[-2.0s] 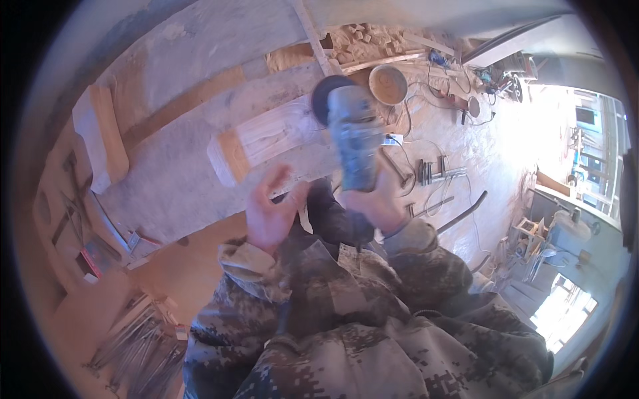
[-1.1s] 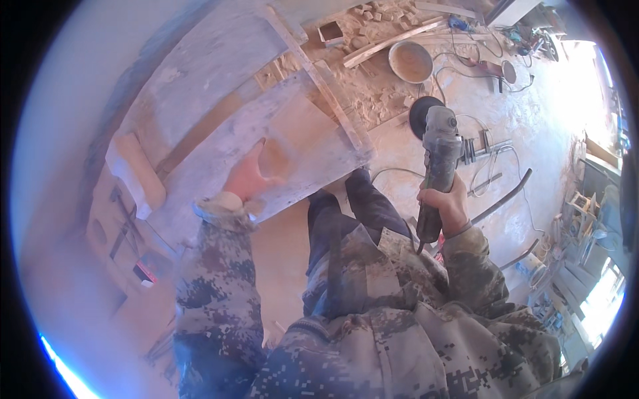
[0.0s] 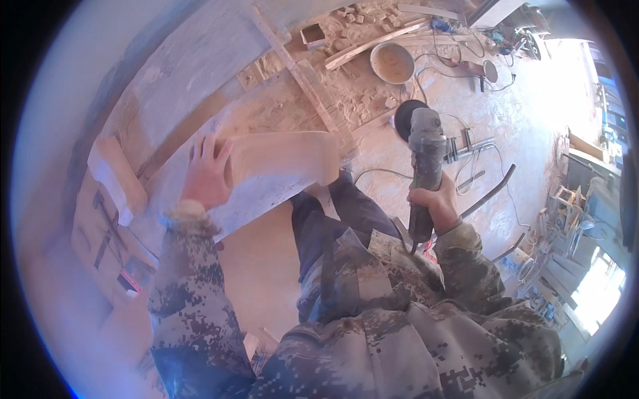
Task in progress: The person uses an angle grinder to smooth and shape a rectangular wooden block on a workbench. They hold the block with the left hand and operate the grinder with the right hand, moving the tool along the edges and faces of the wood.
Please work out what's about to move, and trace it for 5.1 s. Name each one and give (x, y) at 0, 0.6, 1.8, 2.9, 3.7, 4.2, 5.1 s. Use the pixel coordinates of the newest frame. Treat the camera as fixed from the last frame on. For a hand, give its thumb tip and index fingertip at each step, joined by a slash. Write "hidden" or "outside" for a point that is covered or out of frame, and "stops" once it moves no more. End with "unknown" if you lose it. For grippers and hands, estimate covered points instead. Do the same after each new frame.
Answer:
gray angle grinder: (426, 163) (407, 161) (283, 178) (273, 203) (288, 214) (302, 198) (291, 189)
curved wooden block: (268, 158) (263, 148) (238, 163) stops
left hand: (221, 170)/(228, 140) (249, 186)/(216, 162) (294, 185)/(302, 181) (286, 212)/(293, 207) (306, 225)/(308, 219) (322, 213)/(324, 206) (312, 199)/(317, 196)
right hand: (414, 193)/(416, 174) (394, 201)/(396, 180) (296, 226)/(292, 194) (288, 251)/(283, 221) (303, 263)/(298, 230) (311, 248)/(309, 222) (302, 236)/(303, 207)

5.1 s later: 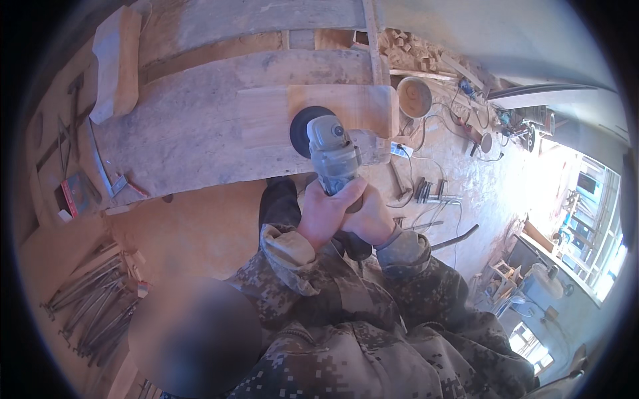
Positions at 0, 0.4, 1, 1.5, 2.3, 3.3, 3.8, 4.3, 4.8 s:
gray angle grinder: (335, 164) (335, 167) (339, 165) (343, 156) (338, 150) (346, 141) (336, 129) (337, 126) (337, 123)
curved wooden block: (319, 102) (319, 102) (319, 102) (319, 102) (319, 102) (298, 113) (286, 114) stops
left hand: (358, 183)/(358, 182) (359, 187)/(359, 184) (360, 187)/(360, 184) (364, 175)/(364, 173) (361, 167)/(362, 164) (243, 94)/(243, 90) stops
right hand: (329, 217)/(334, 188) (329, 218)/(335, 190) (329, 219)/(335, 190) (334, 208)/(340, 181) (330, 202)/(336, 179) (337, 191)/(340, 162) (327, 182)/(331, 151) (327, 177)/(330, 146) (326, 175)/(330, 143)

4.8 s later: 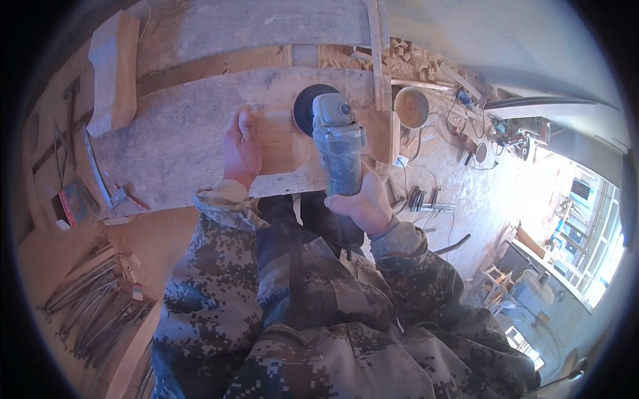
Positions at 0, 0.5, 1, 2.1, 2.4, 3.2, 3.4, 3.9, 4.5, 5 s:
gray angle grinder: (340, 149) (341, 148) (357, 151) (365, 150) (338, 149) (338, 146) (334, 145) (336, 146) (339, 154) (347, 157)
curved wooden block: (293, 139) (295, 138) (309, 136) (315, 136) (296, 141) (297, 138) (293, 139) (294, 140) (295, 139) (302, 137)
right hand: (329, 201)/(333, 167) (329, 200)/(334, 168) (342, 197)/(351, 168) (346, 196)/(357, 167) (325, 200)/(331, 170) (323, 197)/(329, 167) (321, 197)/(327, 165) (321, 196)/(327, 167) (325, 205)/(332, 175) (330, 205)/(339, 177)

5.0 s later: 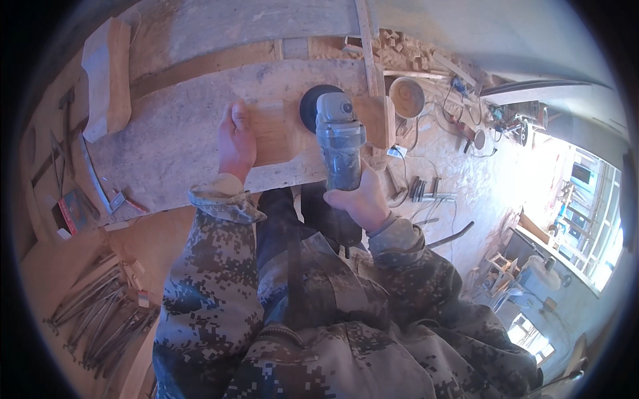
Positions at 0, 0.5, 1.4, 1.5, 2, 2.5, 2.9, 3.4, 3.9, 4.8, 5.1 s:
gray angle grinder: (340, 145) (337, 141) (339, 138) (345, 138) (329, 158) (347, 161) (331, 153) (328, 151) (331, 150) (343, 149) (366, 157)
curved wooden block: (294, 128) (290, 129) (294, 126) (300, 125) (279, 131) (299, 125) (283, 130) (279, 130) (283, 130) (295, 126) (308, 123)
right hand: (326, 195)/(334, 166) (321, 192)/(326, 162) (326, 187)/(337, 159) (330, 186)/(341, 159) (321, 210)/(324, 180) (333, 208)/(337, 180) (322, 203)/(327, 174) (319, 203)/(323, 174) (320, 201)/(325, 172) (329, 198)/(335, 171) (347, 202)/(355, 174)

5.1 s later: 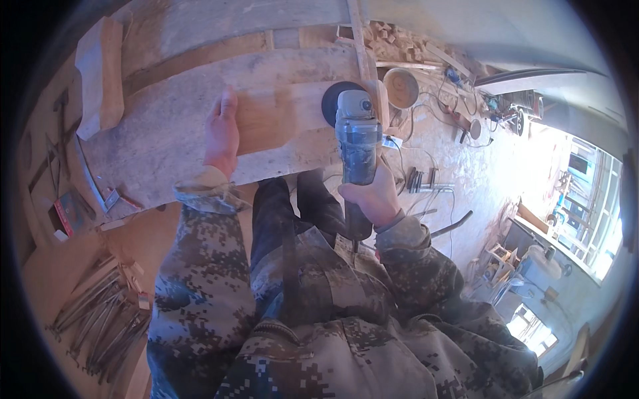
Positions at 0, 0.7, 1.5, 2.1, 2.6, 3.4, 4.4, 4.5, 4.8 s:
gray angle grinder: (358, 142) (326, 157) (329, 158) (322, 158) (327, 154) (332, 163) (324, 174) stops
left hand: (226, 91)/(230, 89) (342, 179)/(343, 174) (346, 178)/(344, 173) (342, 179)/(340, 174) (346, 175)/(345, 171) (353, 186)/(348, 180) (347, 196)/(343, 189) stops
right hand: (340, 188)/(348, 160) (322, 209)/(323, 177) (323, 210)/(325, 177) (320, 213)/(322, 178) (324, 207)/(327, 174) (326, 216)/(329, 180) unknown

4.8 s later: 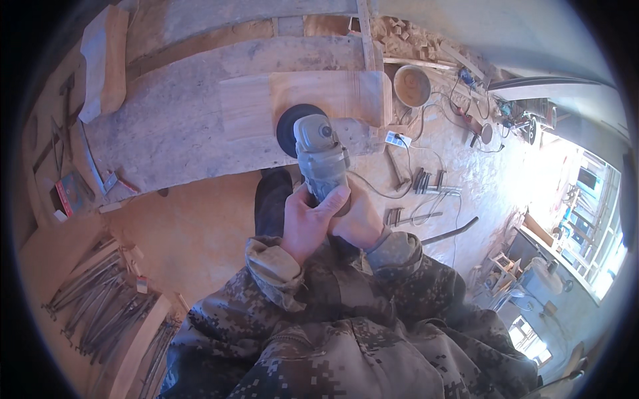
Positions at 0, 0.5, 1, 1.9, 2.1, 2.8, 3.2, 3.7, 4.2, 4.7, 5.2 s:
gray angle grinder: (323, 166) (323, 153) (346, 154) (331, 149) (330, 143) (322, 126) (405, 119) (459, 198) (462, 195) (442, 205) (322, 166)
curved wooden block: (305, 94) (305, 94) (305, 94) (305, 94) (305, 94) (305, 94) (305, 94) (316, 102) (300, 104) (330, 112) (287, 108)
left hand: (342, 188)/(340, 182) (341, 177)/(343, 174) (358, 177)/(361, 177) (344, 171)/(343, 171) (344, 167)/(342, 166) (334, 145)/(338, 151) (316, 120)/(321, 131) (302, 101)/(297, 73) (266, 133)/(274, 83) (319, 141)/(316, 104) (345, 190)/(342, 184)
right hand: (314, 218)/(322, 184) (315, 207)/(325, 173) (331, 202)/(343, 174) (318, 194)/(334, 168) (317, 189)/(333, 165) (311, 175)/(327, 154) (380, 157)/(386, 133) (444, 212)/(443, 203) (449, 212)/(445, 204) (422, 224)/(423, 217) (306, 220)/(314, 189)

